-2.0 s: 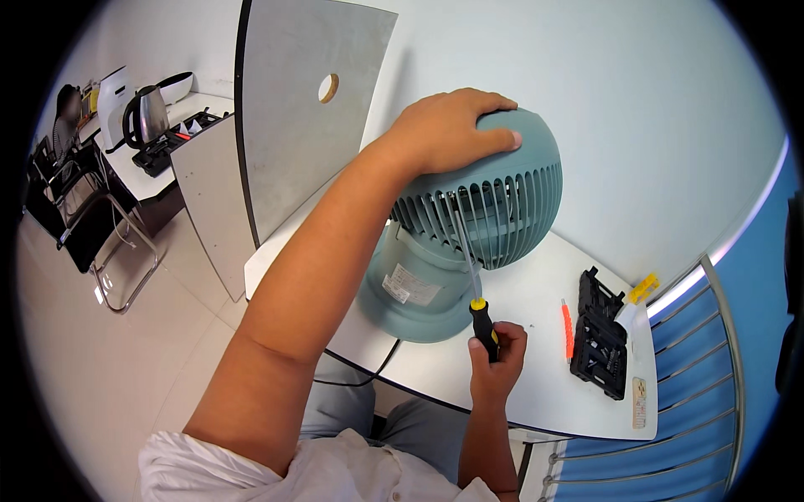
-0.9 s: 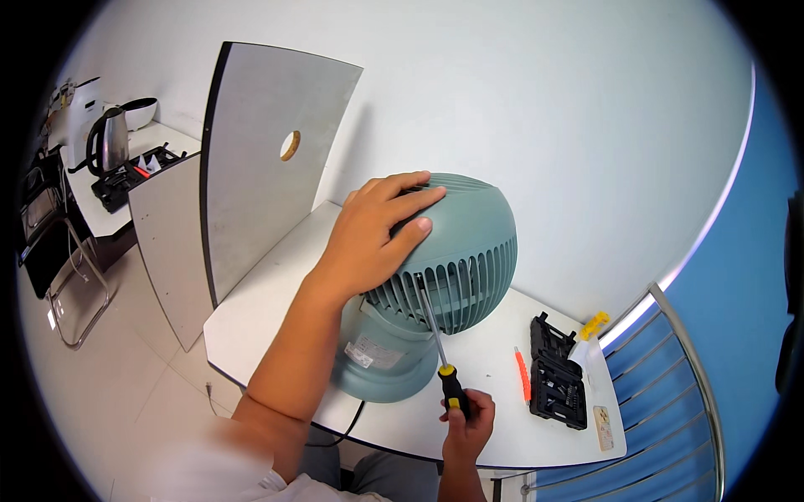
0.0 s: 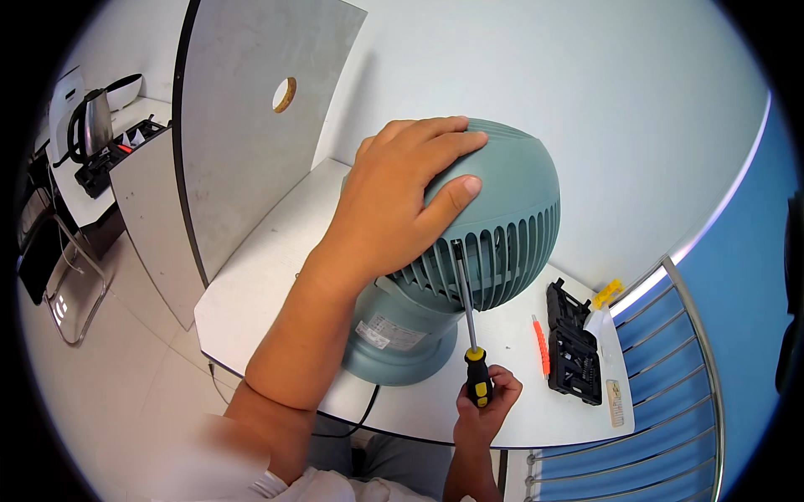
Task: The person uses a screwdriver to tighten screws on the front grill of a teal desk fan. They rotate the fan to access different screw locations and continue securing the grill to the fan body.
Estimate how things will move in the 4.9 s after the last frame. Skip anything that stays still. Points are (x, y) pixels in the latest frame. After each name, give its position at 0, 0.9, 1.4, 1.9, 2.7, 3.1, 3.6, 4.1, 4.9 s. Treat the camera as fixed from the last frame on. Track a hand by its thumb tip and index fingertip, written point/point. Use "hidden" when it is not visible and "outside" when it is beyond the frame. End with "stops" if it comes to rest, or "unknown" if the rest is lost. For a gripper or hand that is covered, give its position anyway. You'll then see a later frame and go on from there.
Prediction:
teal desk fan: (442, 254) (438, 255) (434, 254) (430, 253) (451, 252) (468, 251) stops
black and yellow screwdriver: (472, 341) (481, 341) (482, 341) (492, 337) (470, 343) (459, 344) stops
right hand: (462, 391)/(499, 376) (479, 395)/(507, 381) (478, 393)/(503, 381) (472, 394)/(496, 377) (487, 398)/(491, 385) (488, 399)/(482, 383) (484, 405)/(488, 384) (494, 409)/(479, 384) (476, 404)/(479, 381)

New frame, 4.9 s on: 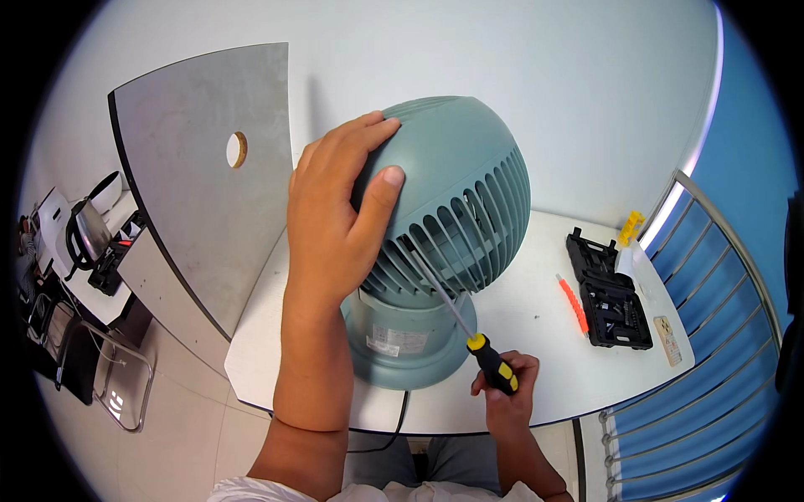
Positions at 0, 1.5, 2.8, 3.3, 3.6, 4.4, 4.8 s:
teal desk fan: (428, 241) (426, 242) (424, 244) (428, 244) (446, 244) (487, 262) (419, 259)
black and yellow screwdriver: (467, 331) (469, 330) (478, 329) (475, 332) (465, 344) (556, 77) (519, 72)
left hand: (398, 169)/(389, 132) (401, 169)/(391, 129) (403, 168)/(393, 130) (406, 169)/(395, 130) (403, 177)/(391, 131) (263, 180)/(289, 152) (284, 184)/(318, 171)
right hand: (502, 389)/(506, 362) (506, 373)/(502, 361) (504, 386)/(517, 359) (516, 373)/(501, 365) (498, 402)/(481, 376) (542, 162)/(523, 143) (519, 153)/(514, 145)

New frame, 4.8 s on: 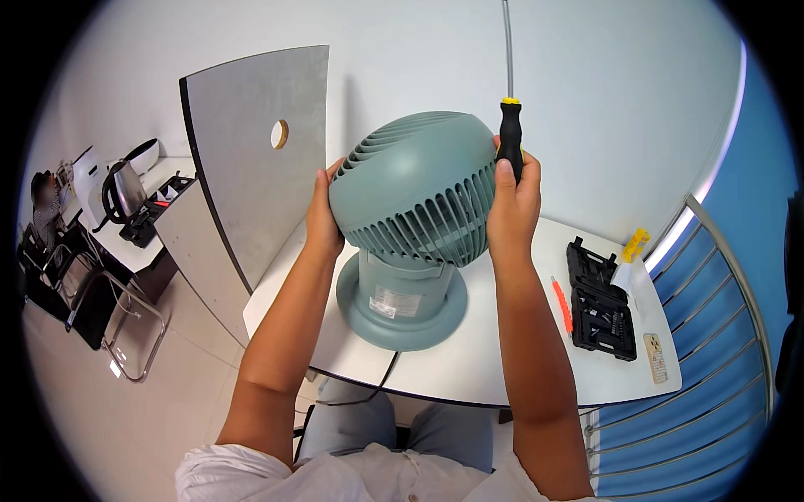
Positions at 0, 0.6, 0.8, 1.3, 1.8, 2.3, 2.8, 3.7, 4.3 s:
teal desk fan: (410, 230) (414, 235) (432, 238) (460, 256) (457, 253) (455, 261) (436, 253) (430, 238) (430, 238)
black and yellow screwdriver: (510, 93) (509, 149) (539, 181) (545, 276) (507, 282) (507, 281) (505, 282) (559, 316) (507, 376)
small metal screw: (524, 309) (524, 309) (524, 309) (524, 309) hidden hidden hidden (510, 351) (454, 333)
left hand: (318, 167)/(346, 159) (411, 199)/(377, 148) (440, 219)/(408, 146) (482, 238)/(490, 177) (479, 213)/(490, 158) (515, 203)/(502, 167) (511, 212)/(475, 181) (518, 352)/(528, 340) (467, 325)/(459, 336)
right hand: (502, 159)/(503, 152) (506, 186)/(491, 182) (524, 214)/(516, 214) (533, 306)/(538, 305) (518, 310)/(520, 307) (520, 308)/(521, 306) (518, 307)/(521, 305) (526, 349)/(526, 342) (505, 406)/(508, 388)

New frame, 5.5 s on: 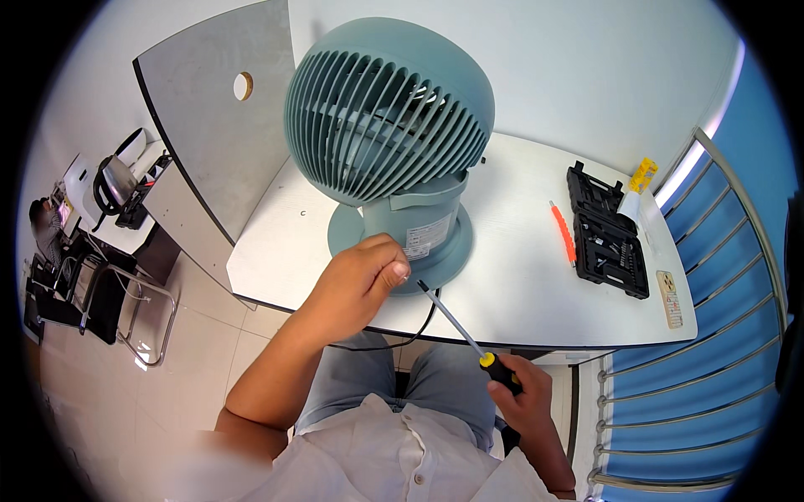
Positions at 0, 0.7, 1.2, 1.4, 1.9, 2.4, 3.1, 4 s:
black and yellow screwdriver: (480, 353) (473, 354) (481, 348) (511, 326) (449, 269) (416, 262) (412, 249) (410, 243)
small metal screw: (406, 277) (401, 290) (426, 250) (503, 207) (476, 134) (457, 133) hidden hidden
left hand: (410, 266)/(400, 274) (406, 279)/(395, 278) (417, 238)/(406, 222) (436, 86)/(432, 42) (431, 54)/(419, 33) stops
right hand: (487, 384)/(496, 359) (485, 384)/(492, 358) (489, 386)/(492, 362) (504, 377)/(502, 340) (449, 334)/(428, 297) (414, 320)/(389, 289) (409, 307)/(385, 276) (402, 301)/(384, 265)

